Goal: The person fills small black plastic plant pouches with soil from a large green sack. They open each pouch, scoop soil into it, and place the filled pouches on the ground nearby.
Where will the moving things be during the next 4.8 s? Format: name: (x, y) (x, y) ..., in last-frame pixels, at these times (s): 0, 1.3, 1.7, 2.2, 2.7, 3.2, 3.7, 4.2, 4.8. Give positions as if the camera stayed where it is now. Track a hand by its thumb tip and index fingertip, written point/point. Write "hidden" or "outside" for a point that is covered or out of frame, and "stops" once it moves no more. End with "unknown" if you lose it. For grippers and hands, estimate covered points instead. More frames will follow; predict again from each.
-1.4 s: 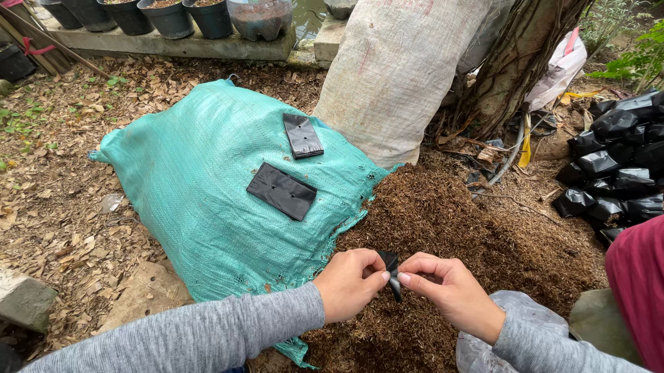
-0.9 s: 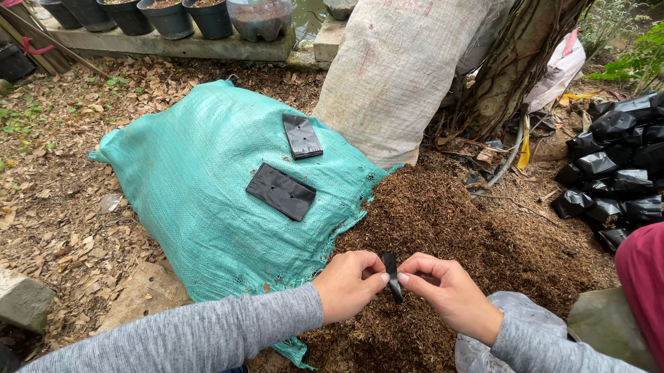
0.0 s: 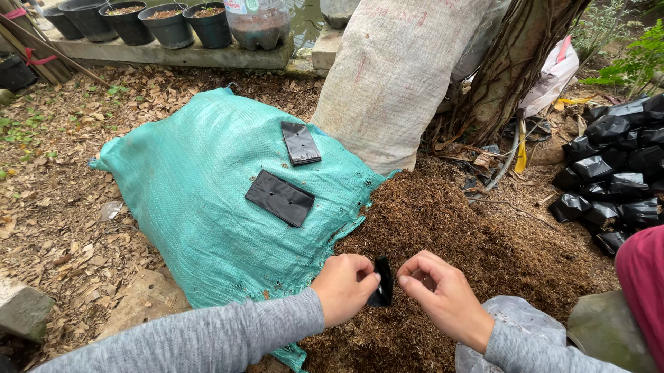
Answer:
small black plastic plant pouch: (382, 282) (383, 270) (389, 280) (406, 278) (387, 288) (407, 295) hidden hidden (381, 306)
left hand: (378, 278)/(369, 282) (363, 262)/(356, 258) (356, 273)/(355, 260) (382, 306)/(392, 298) (369, 303)/(376, 297) (369, 325)/(380, 312) (376, 334)/(385, 318) (371, 336)/(385, 316) (361, 295)/(371, 283)
right hand: (403, 280)/(404, 280) (402, 282)/(417, 279) (419, 288)/(431, 284) (420, 279)/(428, 263) (399, 323)/(383, 301) (398, 331)/(393, 321) (390, 335)/(384, 328) (385, 336)/(368, 324) (551, 314)/(547, 310)

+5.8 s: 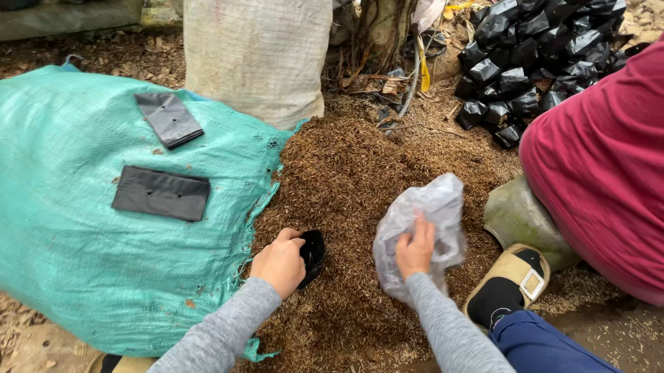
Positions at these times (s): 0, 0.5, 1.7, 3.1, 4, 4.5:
small black plastic plant pouch: (310, 257) (324, 248) (281, 239) (275, 227) (289, 211) (305, 200)
translucent white plastic bag: (420, 236) (469, 147) (352, 202) (351, 177) (370, 182) (366, 176)
left hand: (295, 258)/(301, 245) (307, 251)/(314, 235) (267, 235)/(271, 228) (263, 222)/(263, 207) (270, 200)/(276, 192) (285, 194)/(285, 181)
right hand: (407, 234)/(419, 212) (446, 189)/(453, 176) (372, 158)/(366, 146) (353, 187)/(345, 168) (348, 195)/(352, 172) (365, 182)/(366, 164)

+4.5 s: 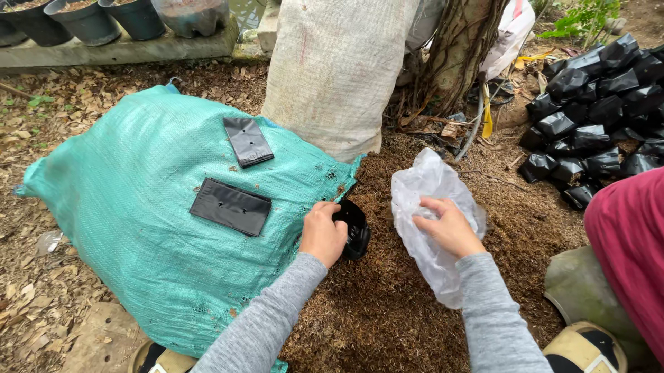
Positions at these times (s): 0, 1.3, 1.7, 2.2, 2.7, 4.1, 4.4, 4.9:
small black plastic plant pouch: (353, 229) (365, 251) (377, 237) (379, 238) (380, 231) (368, 228) (366, 228) (357, 228)
translucent white plastic bag: (436, 224) (427, 268) (449, 240) (449, 233) (445, 229) (444, 235) (441, 241) (418, 167)
left hand: (335, 220)/(336, 208) (347, 245)/(359, 238) (370, 241)/(360, 222) (370, 241)/(362, 226) (375, 240)/(361, 219) (356, 240)/(347, 213) (355, 237)/(345, 212) (346, 235)/(337, 211)
right hand: (414, 219)/(417, 201) (414, 258)/(426, 230) (433, 218)/(421, 192) (413, 203)/(400, 187) (405, 188)/(390, 178) (459, 171)/(447, 191) (439, 204)/(428, 188) (408, 203)/(384, 185)

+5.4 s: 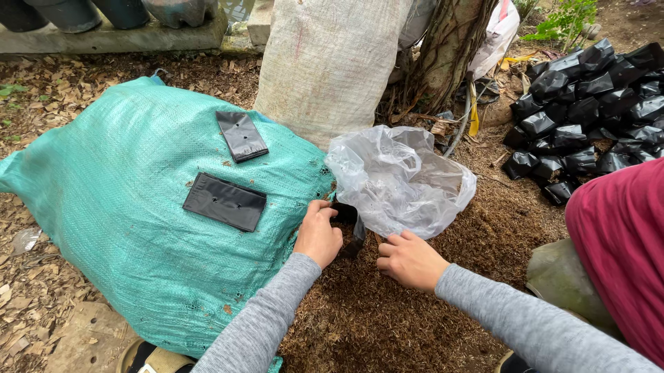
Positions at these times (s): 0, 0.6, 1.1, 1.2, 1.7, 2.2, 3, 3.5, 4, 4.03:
small black plastic plant pouch: (350, 228) (351, 229) (330, 216) (330, 213) (344, 210) (367, 216) (343, 211) (346, 209) stops
translucent white plastic bag: (399, 180) (399, 180) (404, 205) (405, 211) (411, 208) (410, 196) (422, 185) (425, 232) (426, 240) (427, 241)
left hand: (332, 229)/(333, 214) (335, 226)/(335, 213) (318, 215)/(316, 200) (318, 213)/(316, 199) (330, 213)/(328, 195) (358, 223)/(353, 202) (334, 216)/(327, 199) (351, 217)/(333, 208) (333, 214)/(345, 199) (332, 214)/(344, 199)
right hand: (387, 271)/(384, 266) (470, 123)/(495, 93) (387, 238)/(373, 199) (382, 250)/(372, 208) (397, 219)/(394, 207) (396, 194)/(390, 188) (414, 206)/(408, 183) (393, 276)/(397, 222) (402, 256)/(393, 237) (402, 255)/(396, 236)

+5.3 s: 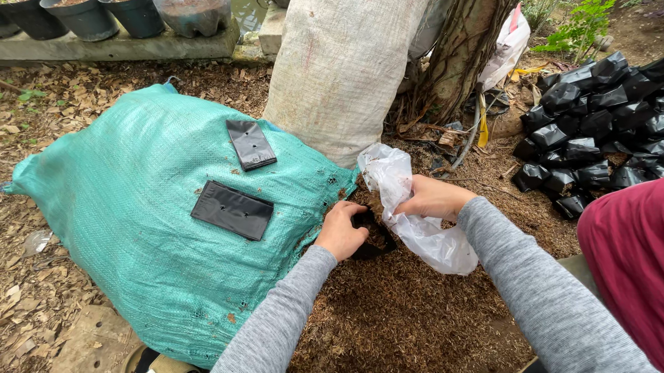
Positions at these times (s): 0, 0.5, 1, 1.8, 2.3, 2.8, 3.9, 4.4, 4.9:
small black plastic plant pouch: (373, 234) (372, 234) (362, 220) (357, 227) (356, 225) (349, 225) (352, 234) stops
translucent white plastic bag: (415, 212) (416, 212) (453, 253) (404, 212) (444, 207) (421, 201) (421, 201) (421, 205) (420, 229)
left hand: (363, 231)/(364, 209) (355, 231)/(359, 213) (347, 225)/(353, 211) (340, 226)/(344, 208) (338, 218)/(339, 205) (331, 212)/(323, 204) (334, 223)/(325, 228) (347, 235)/(330, 211) (342, 214)/(332, 216)
right hand: (396, 215)/(391, 201) (395, 215)/(394, 209) (421, 274)/(417, 243) (385, 207)/(383, 201) (411, 222)/(410, 200) (358, 227)/(373, 233) (362, 269)/(348, 239) (408, 222)/(402, 200) (398, 248)/(399, 233)

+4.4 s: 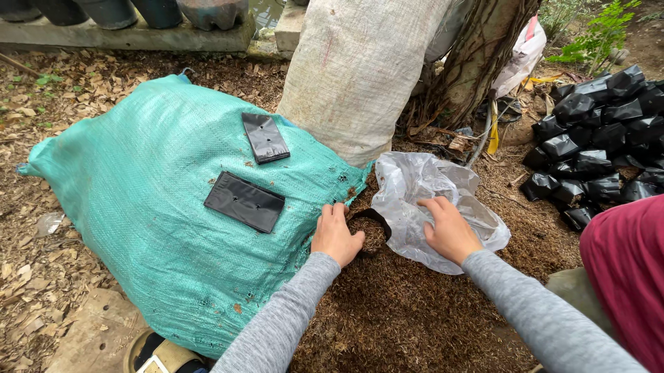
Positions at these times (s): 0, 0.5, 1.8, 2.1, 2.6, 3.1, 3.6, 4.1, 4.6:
small black plastic plant pouch: (368, 232) (368, 235) (368, 237) (369, 238) (369, 236) (374, 238) (353, 215) (361, 222) (351, 229)
translucent white plastic bag: (436, 209) (432, 234) (416, 223) (430, 231) stops
left hand: (360, 236)/(343, 211) (356, 215)/(345, 217) (365, 240)/(341, 220) (356, 230)/(338, 230) (352, 225)/(343, 230) (333, 254)/(338, 228) (351, 260)/(332, 207) (356, 261)/(336, 217) (349, 267)/(326, 204)
right hand: (422, 226)/(416, 203) (409, 252)/(410, 237) (404, 200)/(396, 194) (385, 223)/(396, 216) (383, 227)/(392, 226) (392, 200)/(394, 208) (394, 243)/(390, 211) (367, 262)/(380, 225) (380, 256)/(379, 214)

